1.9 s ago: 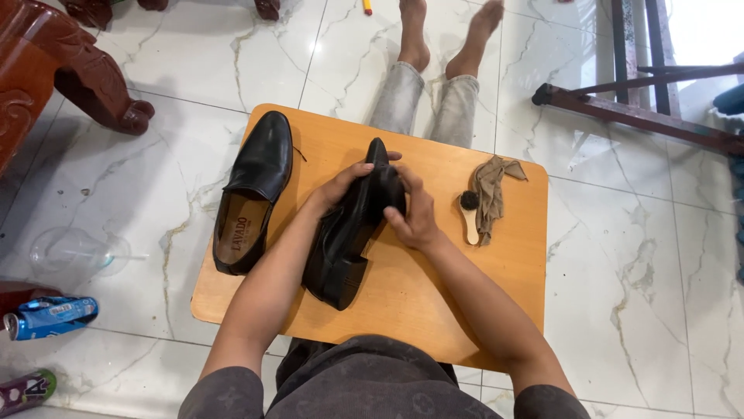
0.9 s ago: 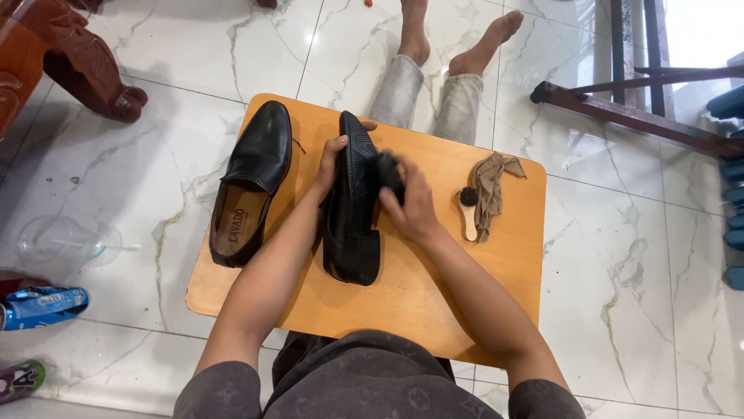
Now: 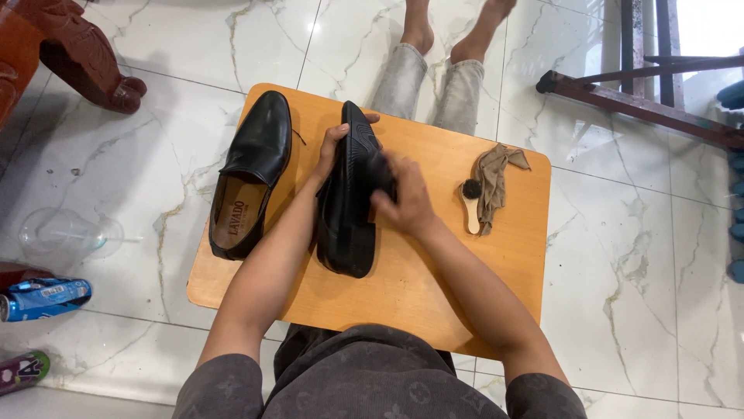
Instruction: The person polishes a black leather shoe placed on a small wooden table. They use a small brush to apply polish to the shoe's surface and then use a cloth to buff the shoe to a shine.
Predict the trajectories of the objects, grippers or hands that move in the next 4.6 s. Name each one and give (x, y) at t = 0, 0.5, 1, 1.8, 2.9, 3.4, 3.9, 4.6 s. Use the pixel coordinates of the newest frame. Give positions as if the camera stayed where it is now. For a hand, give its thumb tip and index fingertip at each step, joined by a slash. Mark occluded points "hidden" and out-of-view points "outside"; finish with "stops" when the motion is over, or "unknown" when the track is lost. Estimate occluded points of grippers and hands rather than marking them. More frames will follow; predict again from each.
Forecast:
black leather loafer: (348, 196) (348, 201) (350, 201) (358, 209) (376, 202) (382, 197) (380, 216) (382, 217)
black shoe brush: (381, 177) (388, 169) (386, 181) (404, 154) (415, 156) (412, 152) (408, 158) (402, 149)
left hand: (342, 127)/(375, 115) (354, 133)/(382, 117) (357, 134)/(385, 122) (381, 150)/(388, 125) (381, 151)/(383, 134) (383, 149)/(393, 117) (379, 127)/(408, 137) (384, 141)/(400, 125)
right hand: (369, 196)/(385, 153) (378, 191)/(394, 147) (375, 205)/(389, 153) (411, 168)/(410, 135) (425, 167)/(424, 129) (417, 152)/(414, 131) (414, 174)/(410, 135) (412, 161)/(406, 126)

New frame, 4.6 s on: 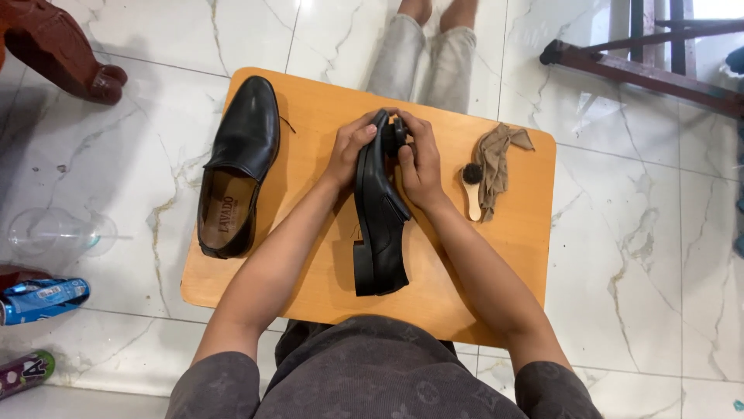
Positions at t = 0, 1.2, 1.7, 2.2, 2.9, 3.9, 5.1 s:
black shoe brush: (396, 134) (389, 170) (391, 172) (391, 173) (394, 172) (396, 165) (405, 152)
left hand: (377, 126)/(395, 108) (361, 127)/(386, 110) (362, 127)/(385, 108) (362, 127)/(385, 109) (370, 123)/(384, 106) (384, 114)/(378, 122) (395, 117)/(401, 115)
right hand: (408, 147)/(400, 109) (400, 177)/(411, 176) (398, 185)/(412, 179) (404, 182)/(412, 179) (411, 184)/(415, 176) (391, 187)/(417, 173) (406, 168)/(427, 166)

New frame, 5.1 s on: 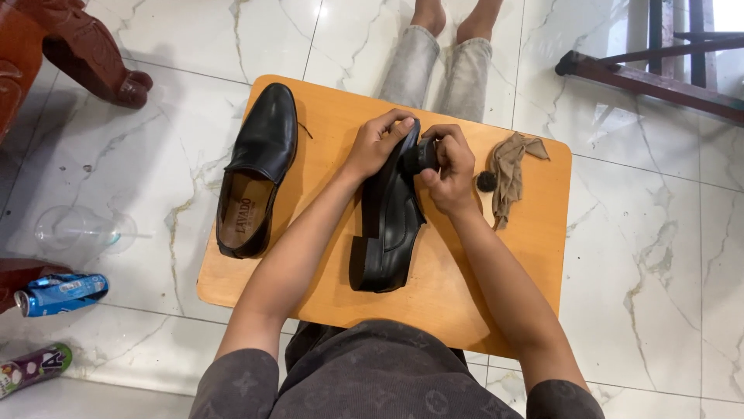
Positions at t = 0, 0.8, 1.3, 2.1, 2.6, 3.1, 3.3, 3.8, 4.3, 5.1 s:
black shoe brush: (422, 156) (428, 137) (421, 136) (431, 142) (419, 160) (430, 137) (418, 153) (432, 132) (422, 146) (431, 134)
right hand: (423, 172)/(444, 170) (429, 150)/(439, 154) (417, 151)/(434, 119) (431, 154)/(434, 124) (414, 176)/(422, 137) (420, 155)/(437, 114) (408, 171)/(424, 124) (432, 150)/(442, 108) (424, 169)/(434, 120) (433, 144)/(441, 106)

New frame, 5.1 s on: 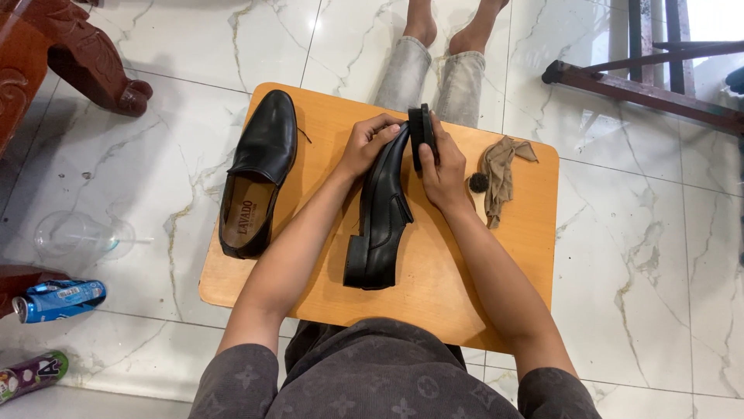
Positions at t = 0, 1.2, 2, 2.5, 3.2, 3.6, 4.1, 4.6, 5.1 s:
black leather loafer: (381, 209) (379, 212) (381, 212) (383, 214) (374, 190) (375, 188) (383, 192) stops
black shoe brush: (422, 136) (418, 139) (426, 131) (430, 129) (418, 136) (406, 146) (419, 138) (422, 139) (429, 143)
left hand: (397, 127)/(406, 127) (395, 126)/(406, 128) (397, 131)/(407, 131) (401, 136)/(403, 146) (387, 147)/(402, 122) (382, 144)/(393, 119) (393, 155)/(406, 128) stops
right hand: (423, 145)/(430, 110) (421, 158)/(424, 118) (430, 142)/(432, 110) (425, 142)/(436, 149) (401, 154)/(436, 124) (399, 161)/(413, 126) (420, 150)/(418, 118) (416, 153)/(422, 119) (426, 152)/(427, 118)

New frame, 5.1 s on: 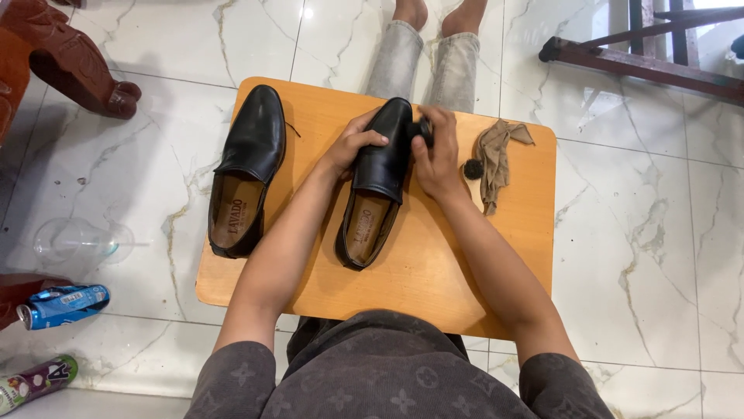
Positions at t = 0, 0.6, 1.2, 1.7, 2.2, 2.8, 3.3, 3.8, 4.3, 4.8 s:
black shoe brush: (421, 132) (410, 140) (415, 151) (409, 153) (407, 157) (411, 149) (406, 153) (420, 135) (408, 145) (417, 133)
left hand: (384, 144)/(398, 117) (378, 143)/(392, 113) (373, 132)/(379, 104) (370, 126)/(373, 95) (372, 127)/(374, 96) (373, 129)/(375, 99) (371, 129)/(376, 99) (377, 136)/(386, 101) (373, 138)/(386, 109) (368, 123)/(388, 120)
right hand: (417, 141)/(418, 106) (409, 151)/(413, 103) (402, 168)/(426, 156) (391, 167)/(418, 160) (394, 180)/(419, 165) (391, 167)/(421, 158) (387, 177)/(413, 160) (406, 150)/(431, 147) (391, 163)/(417, 155) (409, 150)/(425, 114)

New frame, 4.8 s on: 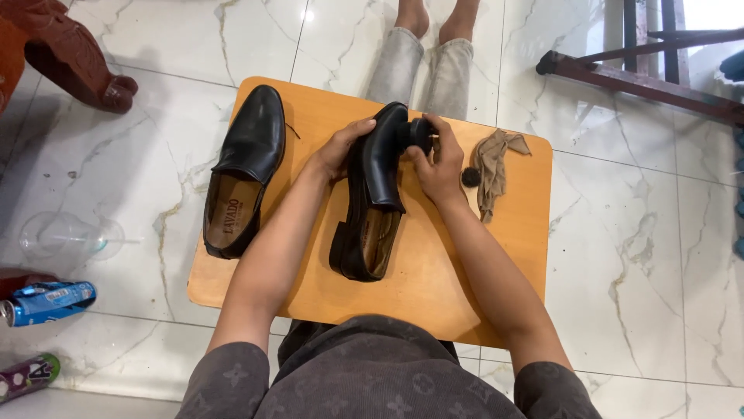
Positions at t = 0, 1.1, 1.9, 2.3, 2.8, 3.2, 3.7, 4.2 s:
black leather loafer: (372, 193) (375, 199) (371, 192) (373, 193) (387, 204) (385, 203) (380, 195) (375, 194)
black shoe brush: (416, 136) (401, 143) (392, 155) (394, 157) (418, 134) (416, 145) (414, 151) (406, 149)
left hand: (367, 124)/(386, 123) (379, 124)/(394, 112) (363, 114)/(379, 100) (368, 115)/(382, 100) (392, 127)/(402, 106) (399, 131)/(399, 109) (395, 123)/(387, 111) (388, 121)/(380, 110)
right hand: (408, 153)/(424, 118) (395, 165)/(410, 117) (398, 172)/(395, 130) (403, 164)/(395, 130) (432, 135)/(421, 120) (430, 136)/(412, 134) (423, 141)/(411, 141) (414, 147)/(404, 137)

